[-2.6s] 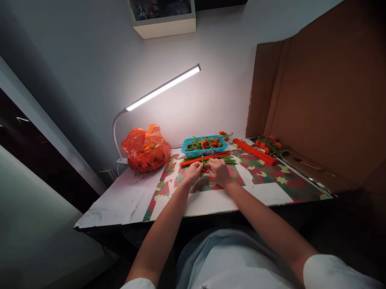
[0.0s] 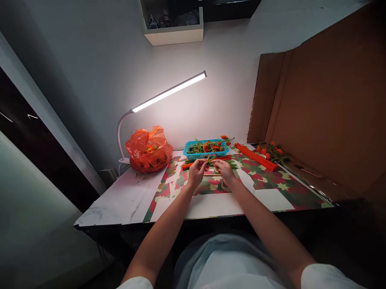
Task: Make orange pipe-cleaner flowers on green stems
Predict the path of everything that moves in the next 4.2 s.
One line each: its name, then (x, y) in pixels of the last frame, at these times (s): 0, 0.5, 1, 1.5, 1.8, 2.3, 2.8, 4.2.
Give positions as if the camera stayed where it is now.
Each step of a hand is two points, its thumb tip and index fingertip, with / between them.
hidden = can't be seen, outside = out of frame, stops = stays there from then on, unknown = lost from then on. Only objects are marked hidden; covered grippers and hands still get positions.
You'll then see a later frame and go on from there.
left hand: (208, 163)/(208, 164) (208, 164)/(207, 161) (209, 165)/(207, 164) (210, 165)/(208, 168) (209, 166)/(207, 166) (211, 167)/(207, 168) (213, 169)/(211, 169) (210, 166)/(208, 163)

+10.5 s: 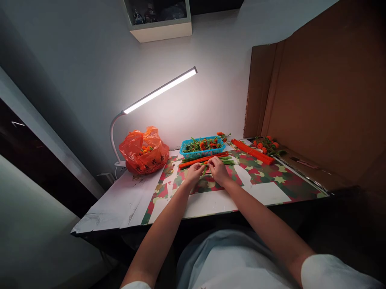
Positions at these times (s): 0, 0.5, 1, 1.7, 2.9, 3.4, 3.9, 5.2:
right hand: (209, 163)/(208, 166) (205, 167)/(205, 166) (207, 163)/(209, 166) (203, 164)/(200, 162) (204, 162)/(208, 163) (206, 162)/(208, 162) (207, 163)/(205, 163) (206, 161)/(209, 164)

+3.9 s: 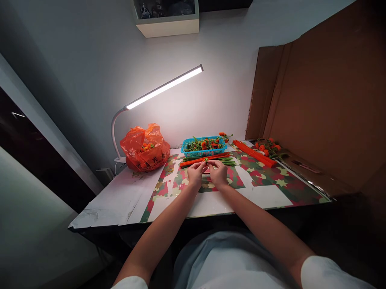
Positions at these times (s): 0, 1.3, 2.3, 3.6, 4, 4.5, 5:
right hand: (209, 163)/(206, 163) (207, 161)/(210, 164) (208, 163)/(207, 166) (206, 162)/(210, 166) (207, 160)/(210, 165) (211, 160)/(214, 167) (212, 164)/(217, 168)

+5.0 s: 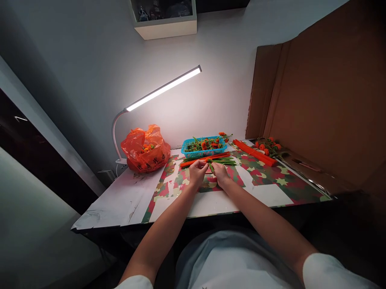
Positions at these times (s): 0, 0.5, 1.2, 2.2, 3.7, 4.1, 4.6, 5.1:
right hand: (212, 164)/(217, 168) (213, 159)/(210, 156) (209, 163)/(207, 163) (212, 162)/(210, 163) (210, 164)/(209, 166) (211, 161)/(209, 160) (209, 164)/(209, 167) (209, 162)/(213, 167)

